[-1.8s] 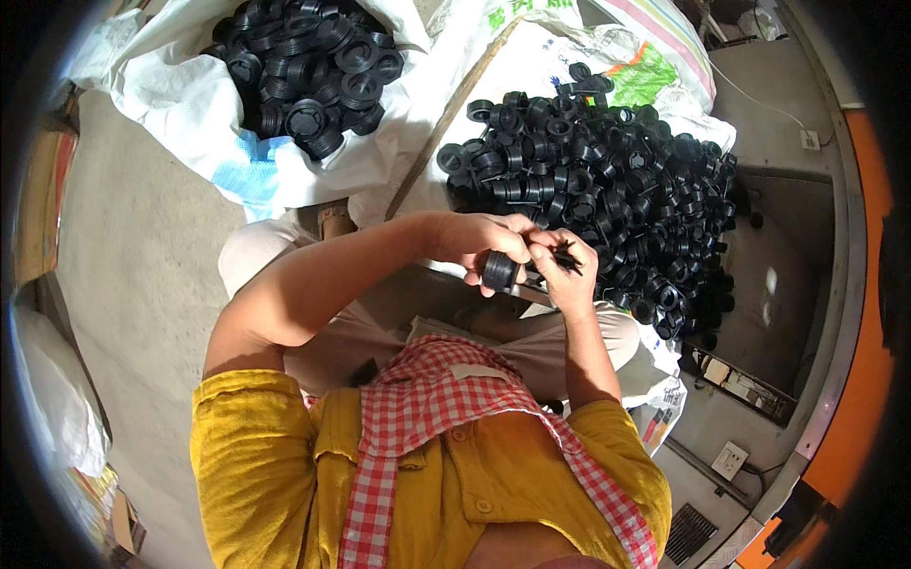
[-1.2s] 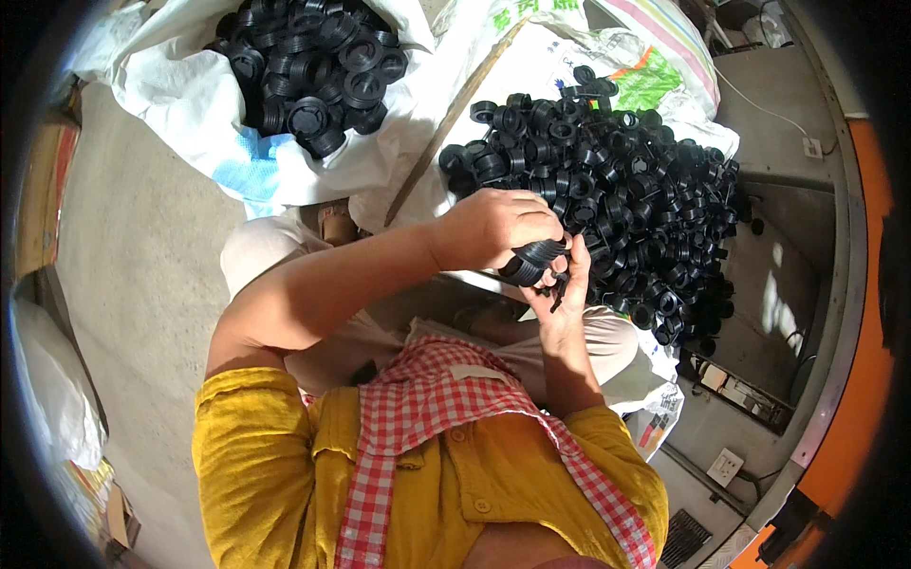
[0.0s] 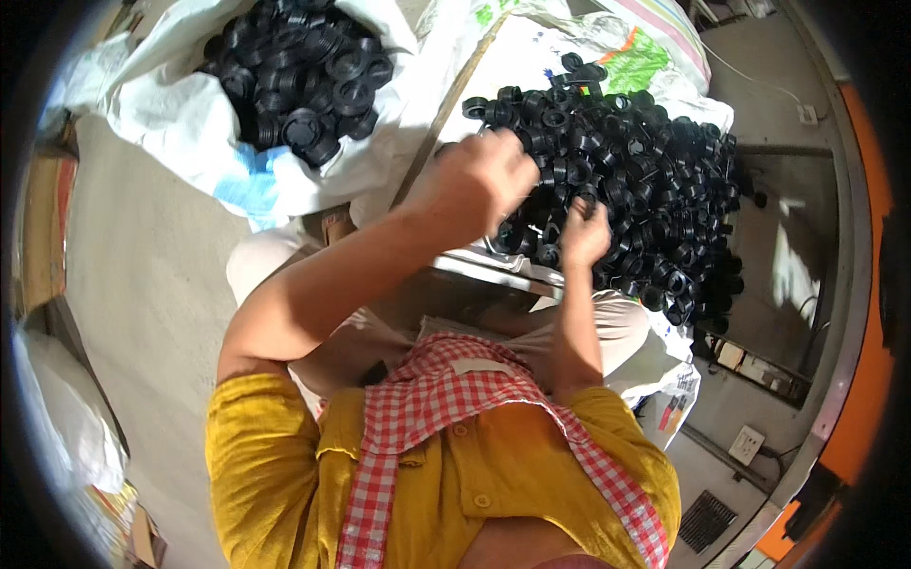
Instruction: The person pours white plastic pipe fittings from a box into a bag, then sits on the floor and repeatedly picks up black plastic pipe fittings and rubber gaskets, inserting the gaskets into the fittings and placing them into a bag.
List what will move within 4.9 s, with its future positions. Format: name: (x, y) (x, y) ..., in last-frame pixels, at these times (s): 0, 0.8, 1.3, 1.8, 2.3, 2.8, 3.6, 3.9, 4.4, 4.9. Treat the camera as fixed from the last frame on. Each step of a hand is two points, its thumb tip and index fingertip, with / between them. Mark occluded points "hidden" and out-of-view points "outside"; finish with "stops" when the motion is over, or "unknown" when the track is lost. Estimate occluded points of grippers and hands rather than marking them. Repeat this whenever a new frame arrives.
black plastic pipe fitting pair: hidden hidden (499, 216) (520, 203) (544, 296) (533, 194) hidden hidden hidden hidden
black plastic pipe fitting pair: hidden hidden hidden hidden hidden hidden (531, 194) (511, 203) (578, 326) (522, 178)
bunch of black plastic stems: hidden hidden hidden hidden hidden (597, 214) (543, 218) (565, 241) (585, 271) (579, 186)
left hand: (514, 186)/(511, 182) (440, 125)/(440, 68) (463, 157)/(461, 123) (537, 198)/(533, 178) (527, 250)/(548, 236) (530, 180)/(548, 175) (522, 196)/(500, 175) (524, 188)/(526, 187) (528, 177)/(538, 164) (529, 192)/(539, 174)
right hand: (578, 201)/(584, 212) (699, 357)/(720, 365) (501, 210)/(523, 201) (527, 227)/(548, 207) (535, 267)/(526, 274) (571, 173)/(556, 159) (526, 215)/(539, 219) (546, 217)/(574, 190) (609, 288)/(584, 297) (554, 158)/(550, 147)

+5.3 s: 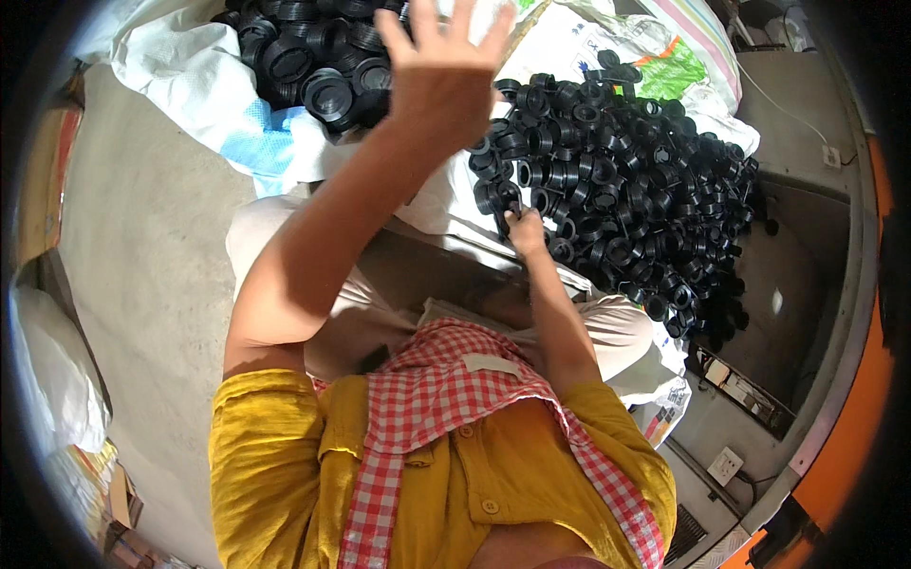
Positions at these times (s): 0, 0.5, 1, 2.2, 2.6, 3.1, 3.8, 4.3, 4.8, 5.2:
black plastic pipe fitting pair: (505, 196) (554, 176) (565, 255) hidden hidden hidden hidden hidden hidden hidden
black plastic pipe fitting pair: hidden hidden hidden hidden (488, 189) (532, 211) (521, 245) (592, 362) (546, 191) hidden
bunch of black plastic stems: (517, 212) (588, 212) hidden hidden (494, 199) (571, 238) (554, 264) (592, 314) (597, 188) (574, 183)
left hand: (486, 75)/(506, 12) (544, 174)/(537, 136) (562, 187)/(582, 184) (535, 188)/(548, 167) (443, 27)/outside (544, 191)/(541, 186) (513, 249)/(538, 233) (551, 224)/(576, 216) (550, 190)/(561, 177) (424, 44)/outside
right hand: (509, 209)/(517, 208) (577, 208)/(578, 198) (589, 191)/(573, 203) (552, 167)/(558, 158) (485, 204)/(497, 198) (547, 223)/(563, 205) (542, 263)/(551, 253) (603, 350)/(588, 343) (570, 158)/(575, 147) (525, 162)/(508, 130)

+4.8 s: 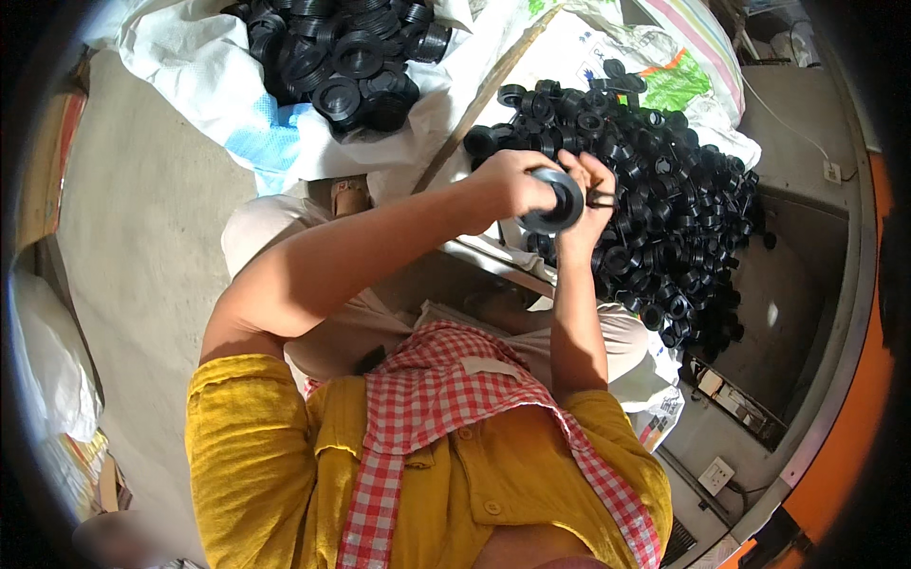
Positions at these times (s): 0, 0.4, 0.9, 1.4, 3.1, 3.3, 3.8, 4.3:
black plastic pipe fitting pair: hidden (501, 148) (522, 160) (544, 358) hidden hidden hidden hidden
black plastic pipe fitting pair: hidden hidden hidden hidden (519, 209) (530, 241) (533, 270) (561, 241)
bunch of black plastic stems: (599, 199) (576, 193) (553, 187) (561, 302) hidden hidden (570, 260) (627, 245)
left hand: (554, 199)/(564, 187) (435, 49)/outside (513, 162)/(516, 111) (542, 183)/(552, 183) (524, 217)/(540, 177) (522, 243)/(555, 209) (535, 247)/(537, 230) (567, 226)/(569, 214)
right hand: (574, 168)/(579, 157) (528, 170)/(512, 137) (534, 185)/(539, 163) (560, 334)/(553, 322) (509, 246)/(533, 215) (525, 266)/(542, 231) (534, 265)/(546, 259) (623, 239)/(602, 235)

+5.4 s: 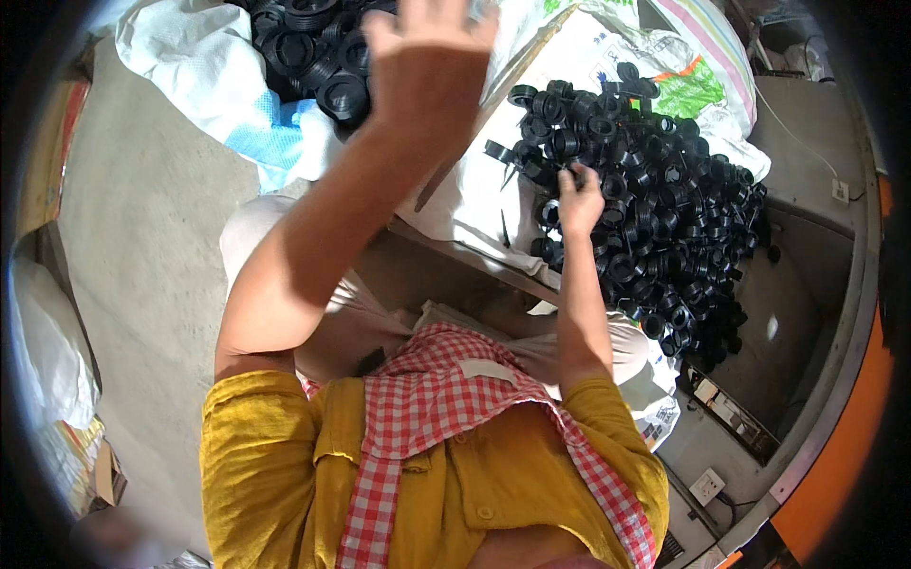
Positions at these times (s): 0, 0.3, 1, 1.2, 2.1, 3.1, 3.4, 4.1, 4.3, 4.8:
black plastic pipe fitting pair: hidden (533, 163) (535, 236) (556, 310) (574, 374) (573, 231) hidden hidden hidden hidden
black plastic pipe fitting pair: hidden hidden hidden hidden hidden hidden hidden hidden (546, 158) (559, 207)
bunch of black plastic stems: (576, 176) (549, 175) (576, 258) (578, 264) hidden (635, 246) (595, 194) (527, 177) (551, 193) (623, 239)
left hand: (475, 58)/(486, 22) (498, 117)/(510, 71) (540, 252)/(543, 235) (542, 251)/(547, 241) (553, 324)/(564, 304) (583, 233)/(593, 211) (509, 145)/(534, 107) (499, 142)/(515, 91) (527, 183)/(542, 117) (547, 193)/(567, 152)
right hand: (565, 175)/(578, 171) (541, 182)/(556, 168) (557, 255)/(567, 238) (554, 274)/(551, 278) (578, 335)/(553, 336) (612, 213)/(616, 223) (576, 185)/(581, 192) (531, 187)/(538, 178) (539, 198)/(550, 195) (588, 223)/(593, 213)

